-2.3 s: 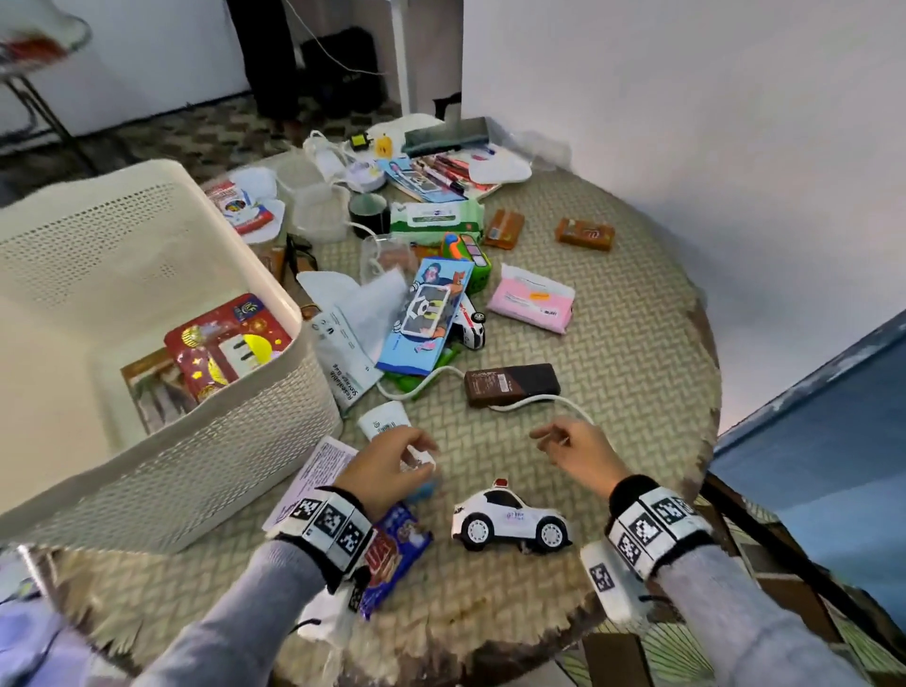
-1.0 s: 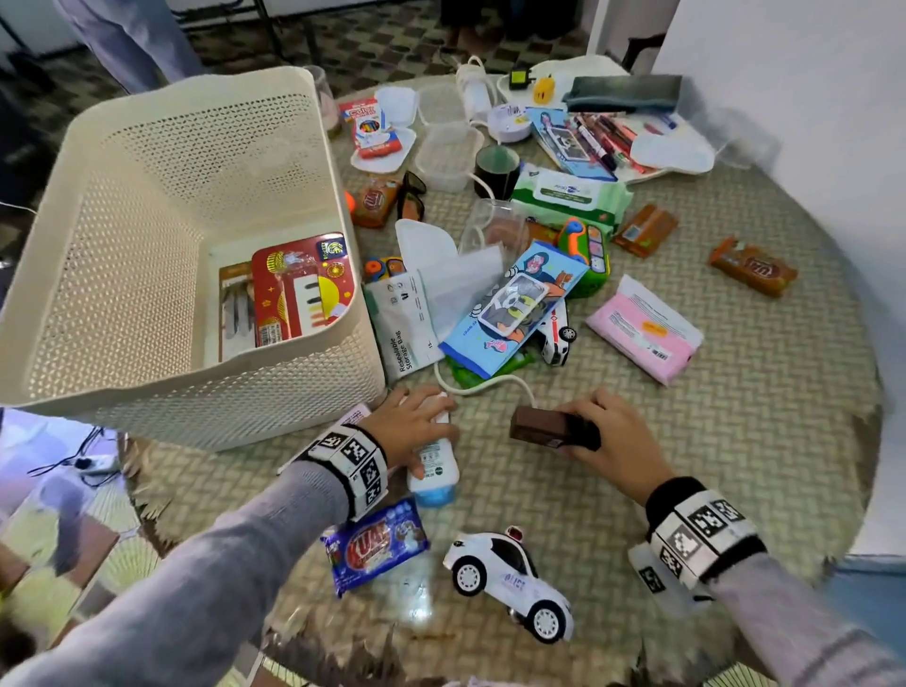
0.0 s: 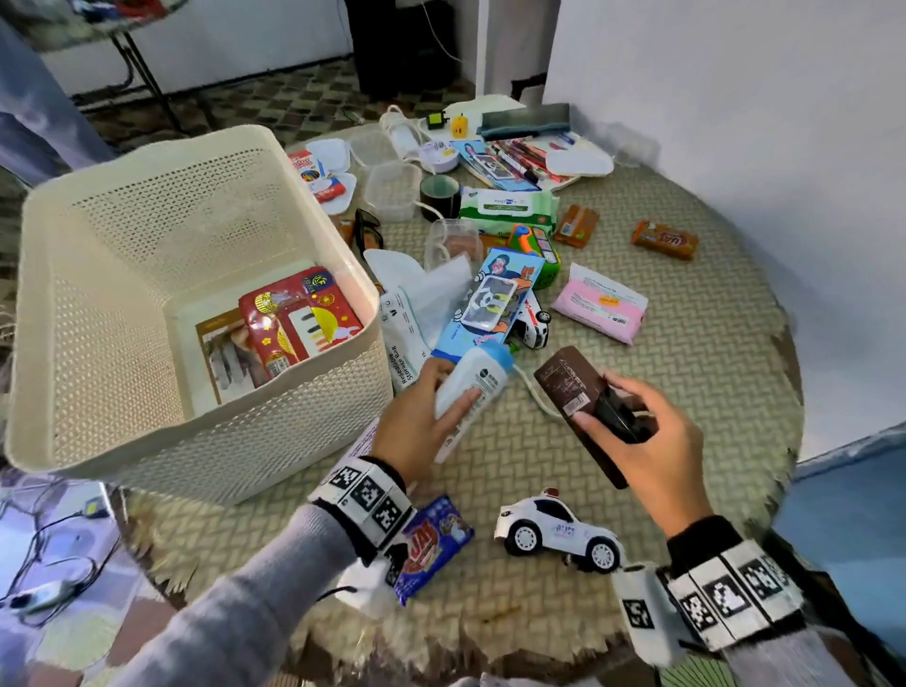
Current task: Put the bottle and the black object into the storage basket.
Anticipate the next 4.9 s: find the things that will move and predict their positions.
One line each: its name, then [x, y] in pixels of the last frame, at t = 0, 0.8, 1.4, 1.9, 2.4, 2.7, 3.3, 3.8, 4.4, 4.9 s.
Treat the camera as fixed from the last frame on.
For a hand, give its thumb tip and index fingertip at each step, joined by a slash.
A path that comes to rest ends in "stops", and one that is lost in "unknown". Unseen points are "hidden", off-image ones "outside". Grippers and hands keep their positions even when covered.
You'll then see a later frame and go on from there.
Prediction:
white bottle with blue cap: [469, 397] [336, 506] outside outside [28, 250] [43, 265] [39, 185] [151, 296] [164, 368] [146, 356]
brown bottle with black cap: [593, 411] [481, 553] [164, 443] [73, 253] [162, 276] [170, 287] [190, 257] [233, 284] [256, 289] [260, 293]
left hand: [479, 391]/[461, 374] [376, 470]/[348, 439] [80, 419]/[25, 391] [21, 262]/outside [107, 268]/[75, 201] [112, 273]/[74, 199] [125, 218]/[157, 160] [181, 311]/[234, 324] [175, 366]/[208, 390] [166, 346]/[206, 371]
right hand: [579, 418]/[603, 378] [496, 547]/[519, 511] [217, 445]/[234, 395] [97, 247]/[107, 214] [172, 271]/[197, 222] [185, 289]/[194, 243] [214, 248]/[250, 218] [265, 262]/[287, 241] [285, 265]/[309, 251] [288, 267]/[313, 252]

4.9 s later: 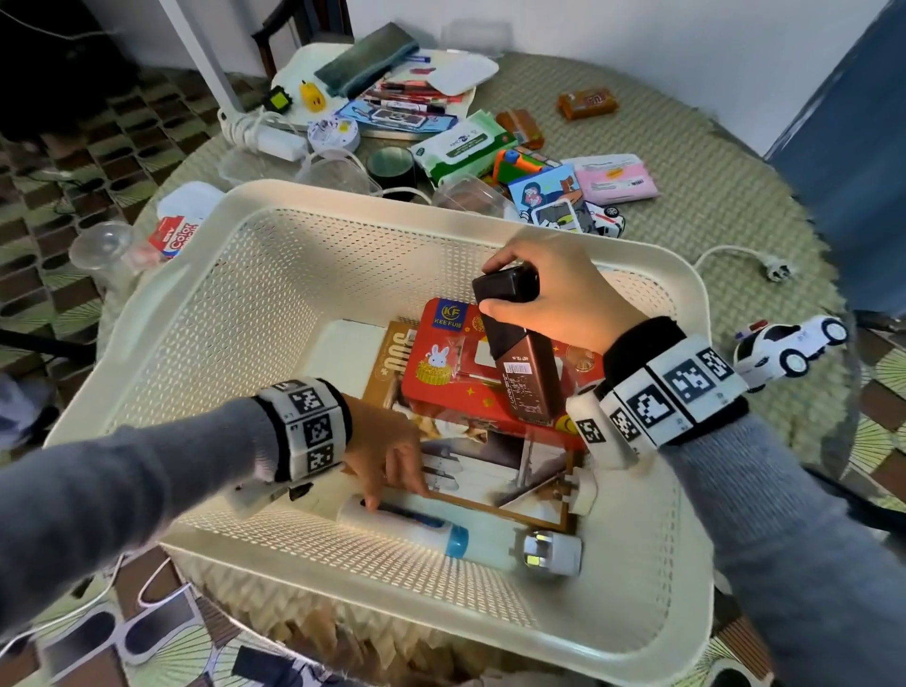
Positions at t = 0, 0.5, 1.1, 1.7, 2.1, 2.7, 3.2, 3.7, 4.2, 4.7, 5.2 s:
white bottle with blue cap: [403, 527] [407, 593] stops
brown bottle with black cap: [518, 344] [507, 372] [405, 480] [422, 505] [422, 500] [414, 511] [413, 511] [412, 500] [413, 501] stops
left hand: [376, 508]/[429, 492] [332, 421]/[357, 374] [174, 425]/[94, 337] [159, 422]/[99, 337] [152, 425]/[97, 339] [154, 422]/[95, 337] [154, 419]/[95, 333] [150, 421]/[94, 336] [146, 418]/[90, 336] [140, 423]/[94, 338] [142, 426]/[95, 341]
right hand: [485, 305]/[488, 275] [463, 336]/[461, 310] [363, 465]/[353, 426] [395, 526]/[351, 478] [418, 532]/[350, 466] [422, 513]/[350, 470] [415, 509]/[349, 471] [407, 485]/[360, 460] [395, 496]/[331, 487] [369, 526]/[332, 504] [369, 526]/[336, 503]

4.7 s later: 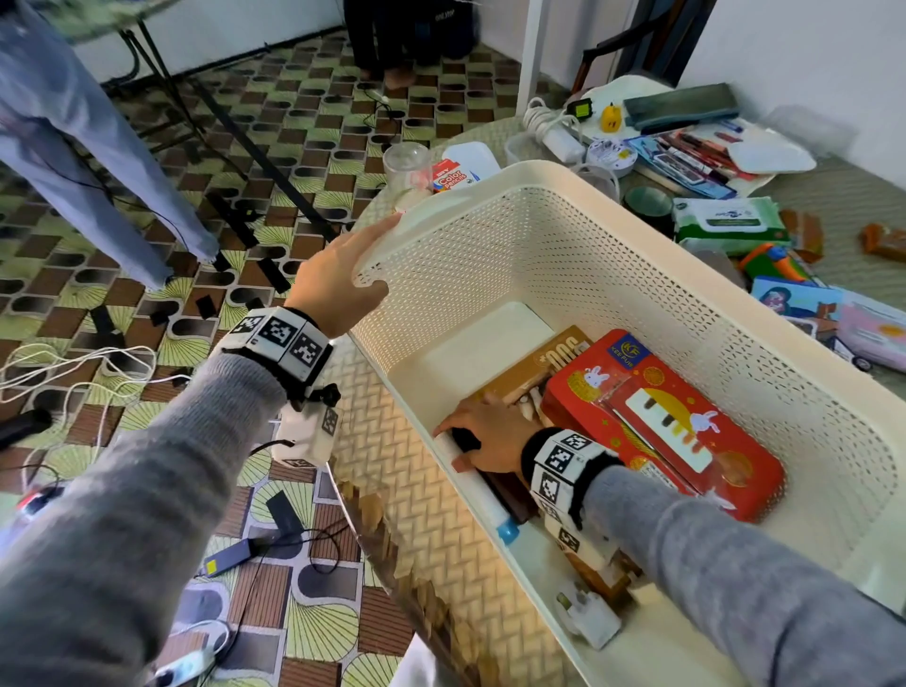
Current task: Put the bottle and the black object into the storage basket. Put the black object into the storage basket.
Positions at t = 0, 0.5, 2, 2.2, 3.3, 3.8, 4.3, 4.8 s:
left hand: [380, 282]/[393, 212] [379, 285]/[392, 214] [140, 352]/[150, 332] [145, 343]/[155, 331] [296, 145]/[307, 139] [333, 104]/[347, 104] [416, 82]/[428, 83] [482, 62]/[492, 60]
right hand: [453, 467]/[436, 431] [453, 467]/[439, 432] [200, 282]/[225, 297] [225, 304]/[243, 317] [336, 173]/[337, 171] [360, 142]/[361, 137] [444, 122]/[443, 115] [498, 97]/[495, 87]

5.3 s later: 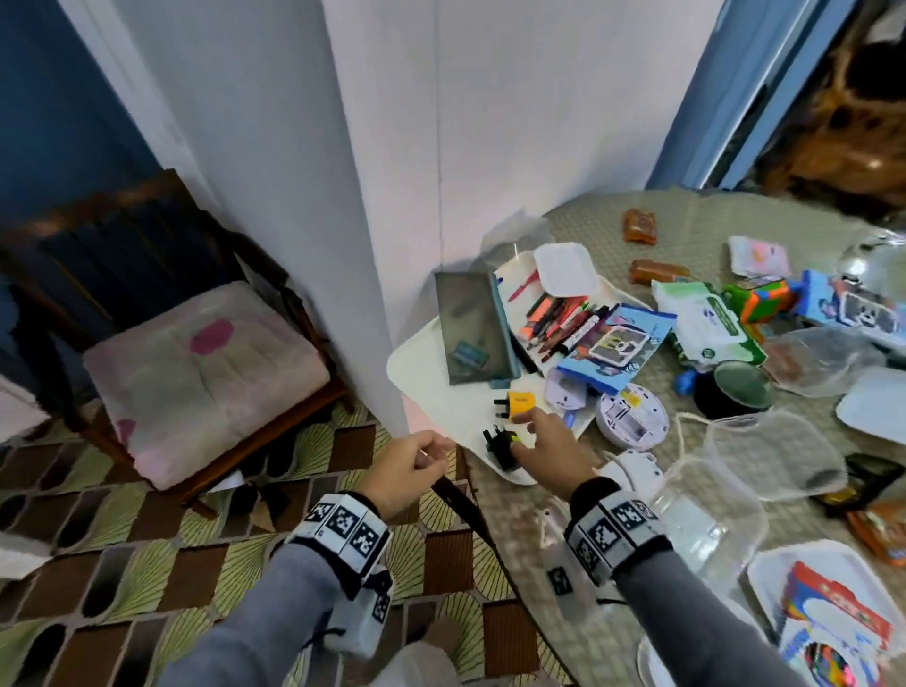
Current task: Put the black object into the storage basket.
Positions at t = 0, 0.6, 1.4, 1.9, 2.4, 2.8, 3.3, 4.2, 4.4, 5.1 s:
yellow plug adapter: [520, 405] [520, 405] [539, 393] [727, 557] outside outside outside outside outside outside
black plug adapter: [504, 448] [536, 420] [633, 490] outside outside outside outside outside outside outside
left hand: [443, 461]/[457, 447] [482, 408]/[490, 390] [537, 409]/[545, 381] [715, 568]/[733, 533] outside outside outside outside outside outside
right hand: [512, 439]/[515, 420] [514, 414]/[533, 411] [620, 460]/[654, 453] [805, 660]/[839, 661] outside outside outside outside outside outside

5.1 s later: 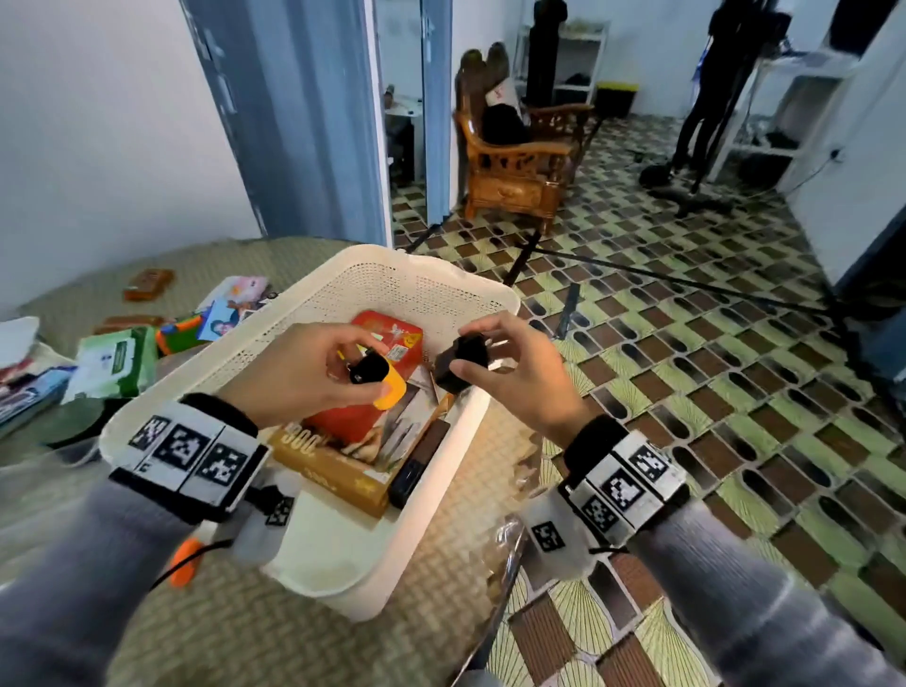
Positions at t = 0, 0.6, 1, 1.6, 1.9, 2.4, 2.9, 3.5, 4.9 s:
yellow plug adapter: [378, 380] [373, 362] [363, 392] [364, 397] [376, 399] [389, 408] [446, 409] [462, 393] [456, 407]
black plug adapter: [460, 363] [418, 320] [427, 353] [455, 391] [452, 400] [467, 392] stops
left hand: [394, 392]/[392, 361] [387, 371]/[376, 351] [379, 399]/[362, 380] [378, 400]/[356, 385] [389, 401]/[368, 387] [399, 410]/[383, 393] [452, 413]/[441, 402] [466, 402]/[457, 386] [453, 420]/[459, 399]
right hand: [455, 368]/[466, 338] [411, 341]/[401, 323] [436, 366]/[412, 363] [460, 403]/[433, 401] [460, 396]/[439, 404] [424, 364]/[403, 369] [467, 287]/[452, 264] [460, 285]/[454, 285] [462, 286]/[454, 289]

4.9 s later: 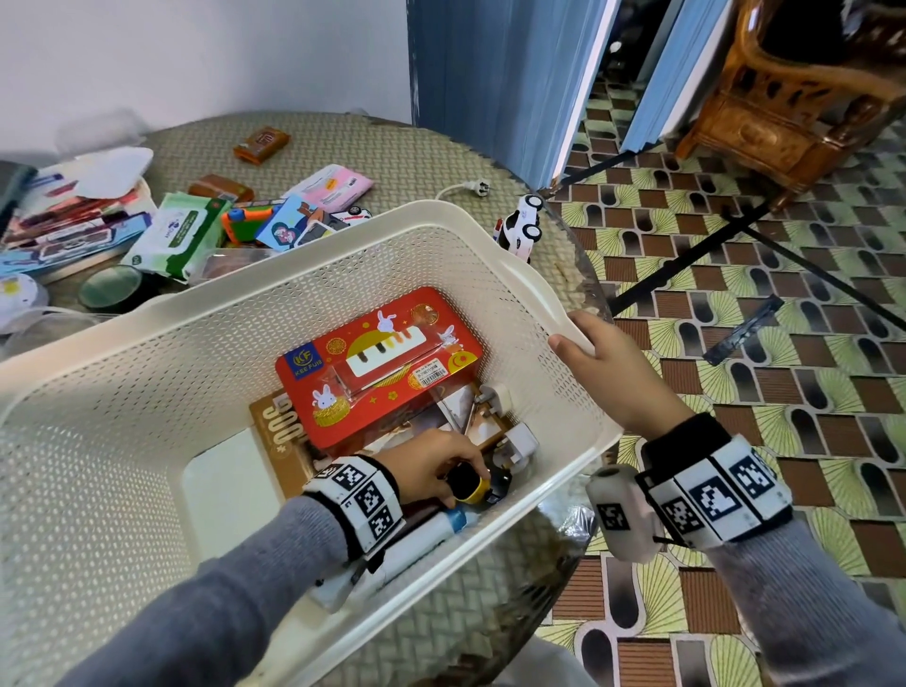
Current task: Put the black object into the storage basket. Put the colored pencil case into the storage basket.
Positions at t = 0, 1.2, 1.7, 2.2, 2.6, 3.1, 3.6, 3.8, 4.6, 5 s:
left hand: [457, 500]/[483, 471] [474, 491]/[477, 472] [436, 510]/[455, 464] [404, 552]/[422, 504] [426, 536]/[444, 489] [417, 534]/[434, 492] [421, 536]/[448, 491] [424, 509]/[440, 471] outside/[287, 613] outside
right hand: [554, 333]/[544, 327] [552, 332]/[540, 325] [552, 332]/[541, 325] [552, 334]/[543, 326] [552, 333]/[545, 325] [553, 335]/[548, 326] [561, 338]/[566, 321] [583, 341]/[587, 314] [445, 612]/[417, 586] outside

